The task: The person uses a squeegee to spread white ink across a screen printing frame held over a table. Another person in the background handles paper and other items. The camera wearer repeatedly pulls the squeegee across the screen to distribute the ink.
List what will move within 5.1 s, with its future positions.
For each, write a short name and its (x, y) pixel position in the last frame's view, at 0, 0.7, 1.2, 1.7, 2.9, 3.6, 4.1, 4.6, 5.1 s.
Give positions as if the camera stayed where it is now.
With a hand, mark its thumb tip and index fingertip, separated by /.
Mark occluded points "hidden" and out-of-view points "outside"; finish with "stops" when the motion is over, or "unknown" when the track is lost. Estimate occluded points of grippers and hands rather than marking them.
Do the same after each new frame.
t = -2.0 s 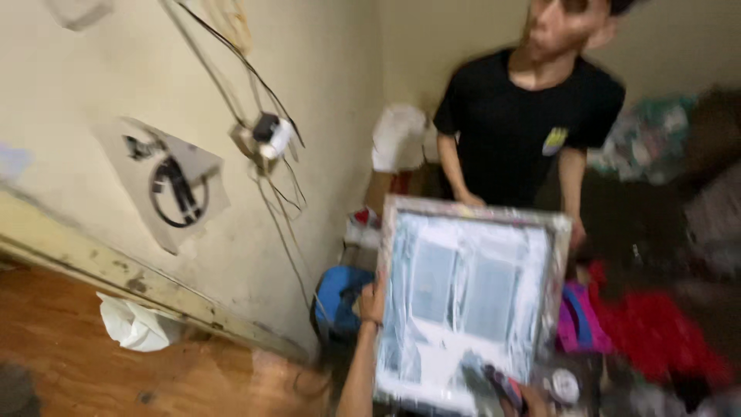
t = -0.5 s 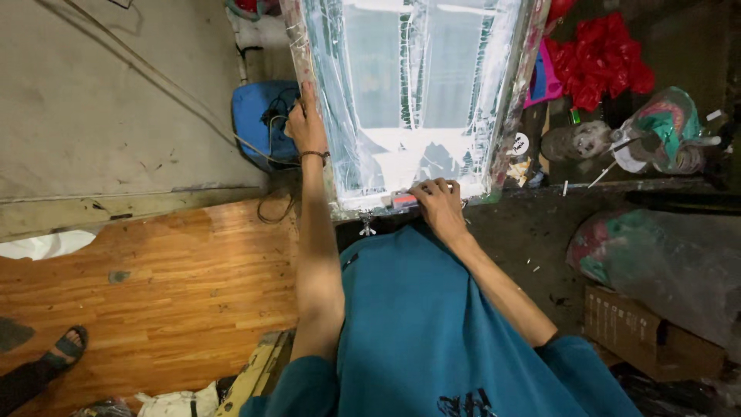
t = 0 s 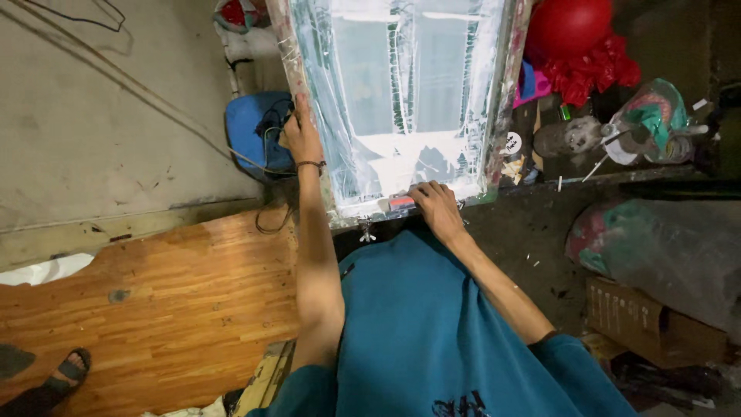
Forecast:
screen printing frame: (403, 81) (400, 87) (394, 100) (395, 93) (398, 95) (400, 89) (401, 89) (412, 109) (404, 106)
small red-striped squeegee: (413, 200) (440, 70) (422, 63) (425, 147) (357, 66) (404, 168) (427, 191) (419, 176) (425, 175)
left hand: (301, 95)/(313, 105) (296, 106)/(307, 109) (304, 109)/(310, 125) (304, 109)/(307, 115) (312, 109)/(317, 124) (300, 98)/(310, 109) (293, 98)/(301, 111) (293, 100)/(303, 110) (288, 101)/(296, 111)
right hand: (416, 201)/(412, 197) (437, 68)/(438, 72) (424, 67)/(420, 55) (422, 150)/(419, 147) (364, 73)/(356, 60) (406, 177)/(398, 161) (425, 202)/(425, 186) (420, 182)/(419, 164) (426, 182)/(428, 161)

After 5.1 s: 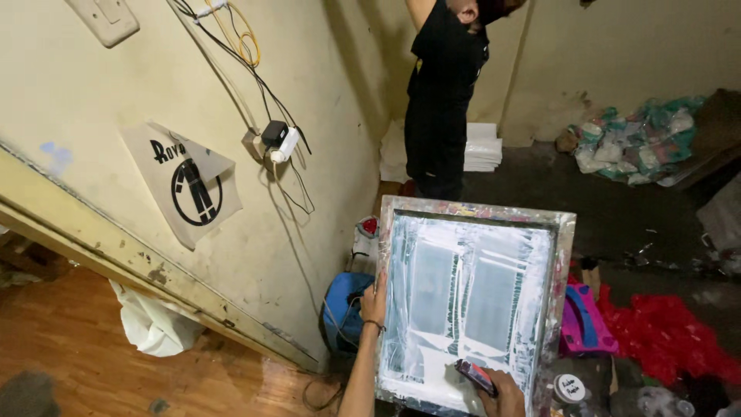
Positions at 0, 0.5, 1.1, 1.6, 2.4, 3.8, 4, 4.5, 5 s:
screen printing frame: (468, 307) (469, 306) (471, 307) (472, 305) (479, 314) (473, 292) (472, 291) (470, 292) (470, 300)
small red-striped squeegee: (478, 379) (484, 375) (484, 380) (484, 380) (482, 390) (453, 358) (446, 371) (456, 353) (483, 360)
right hand: (479, 387)/(484, 366) (485, 384)/(486, 363) (486, 389)/(488, 369) (486, 390)/(489, 368) (480, 396)/(481, 380) (455, 367)/(451, 351) (455, 375)/(444, 356) (465, 361)/(453, 344) (490, 376)/(481, 354)

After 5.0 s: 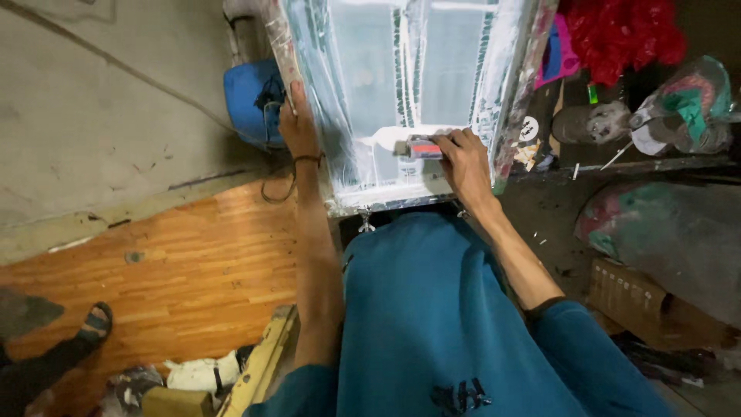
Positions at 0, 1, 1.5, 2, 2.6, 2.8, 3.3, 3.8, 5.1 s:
screen printing frame: (411, 75) (403, 71) (403, 68) (402, 73) (418, 62) (418, 57) (402, 76) (408, 65) (411, 62)
small red-striped squeegee: (437, 148) (446, 111) (445, 13) (430, 126) (363, 27) (365, 11) (367, 59) (407, 141) (415, 15)
left hand: (296, 90)/(303, 89) (298, 87)/(303, 90) (301, 87)/(306, 93) (304, 92)/(306, 96) (303, 88)/(309, 91) (304, 86)/(305, 87) (312, 82)/(319, 102) (298, 74)/(309, 86) (286, 89)/(293, 85)
right hand: (445, 162)/(434, 144) (448, 110)/(443, 112) (448, 11)/(439, 2) (432, 126)/(423, 124) (374, 26)/(359, 25) (381, 17)/(358, 5) (375, 65)/(367, 54) (410, 153)/(401, 135) (423, 15)/outside

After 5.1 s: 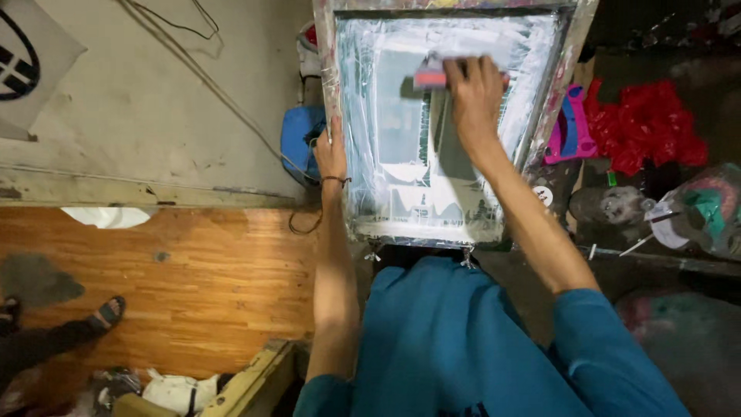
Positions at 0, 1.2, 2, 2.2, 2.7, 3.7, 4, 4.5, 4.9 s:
screen printing frame: (442, 118) (429, 120) (432, 120) (435, 120) (433, 123) (427, 129) (427, 125) stops
small red-striped squeegee: (447, 78) (498, 144) (463, 164) (472, 186) (472, 88) (479, 162) (472, 187) (479, 98) (474, 148)
right hand: (454, 79)/(448, 64) (495, 154)/(498, 136) (475, 163)/(462, 144) (483, 186)/(469, 172) (479, 86)/(469, 79) (484, 164)/(479, 149) (471, 199)/(468, 180) (480, 100)/(474, 90) (478, 155)/(469, 139)

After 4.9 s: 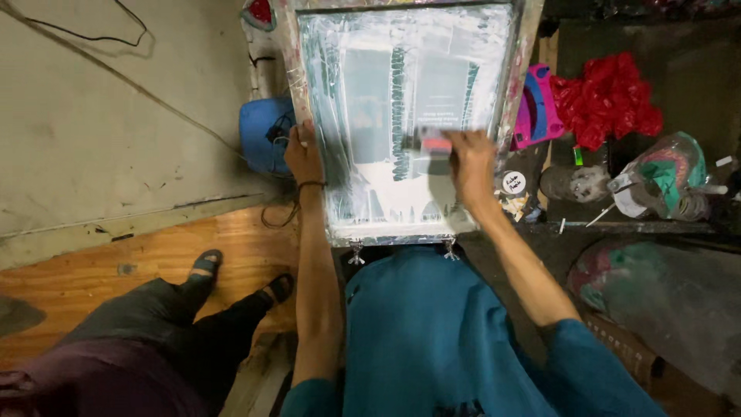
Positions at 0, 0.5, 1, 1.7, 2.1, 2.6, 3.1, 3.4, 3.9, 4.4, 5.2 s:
screen printing frame: (401, 116) (399, 122) (412, 114) (411, 105) (406, 111) (420, 121) (400, 109) (398, 115) (403, 124) (407, 130) (409, 128)
small red-striped squeegee: (448, 142) (429, 122) (376, 162) (369, 62) (372, 153) (426, 205) (442, 203) (444, 209) (446, 201) (444, 190) (446, 189)
left hand: (305, 122)/(309, 124) (314, 120)/(317, 130) (313, 116)/(313, 125) (316, 118)/(320, 127) (321, 112)/(322, 127) (303, 129)/(310, 135) (296, 120)/(303, 129) (294, 120)/(305, 129) (297, 117)/(305, 127) stops
right hand: (453, 149)/(443, 134) (431, 122)/(429, 117) (382, 163)/(376, 161) (380, 68)/(363, 51) (377, 153)/(371, 150) (426, 215)/(420, 195) (443, 214)/(442, 197) (443, 218)/(444, 201) (449, 207)/(448, 191) (449, 200)/(446, 183) (448, 197)/(449, 178)

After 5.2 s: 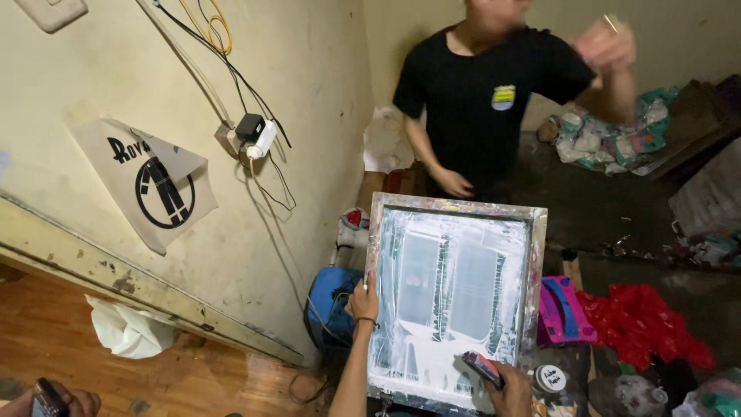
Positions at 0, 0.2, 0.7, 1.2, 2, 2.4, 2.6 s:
screen printing frame: (452, 301) (453, 302) (453, 301) (451, 301) (446, 283) (453, 286) (474, 299)
small red-striped squeegee: (484, 371) (483, 372) (479, 373) (482, 389) (498, 382) (460, 388) (466, 400)
left hand: (372, 273)/(372, 284) (371, 272)/(374, 286) (372, 269)/(377, 277) (374, 275)/(374, 282) (368, 274)/(372, 276) (373, 270)/(374, 273) (385, 296)/(383, 285)
right hand: (486, 380)/(487, 359) (487, 382)/(486, 360) (481, 384)/(481, 364) (482, 396)/(483, 379) (493, 393)/(498, 374) (467, 403)/(462, 378) (471, 413)/(466, 388)

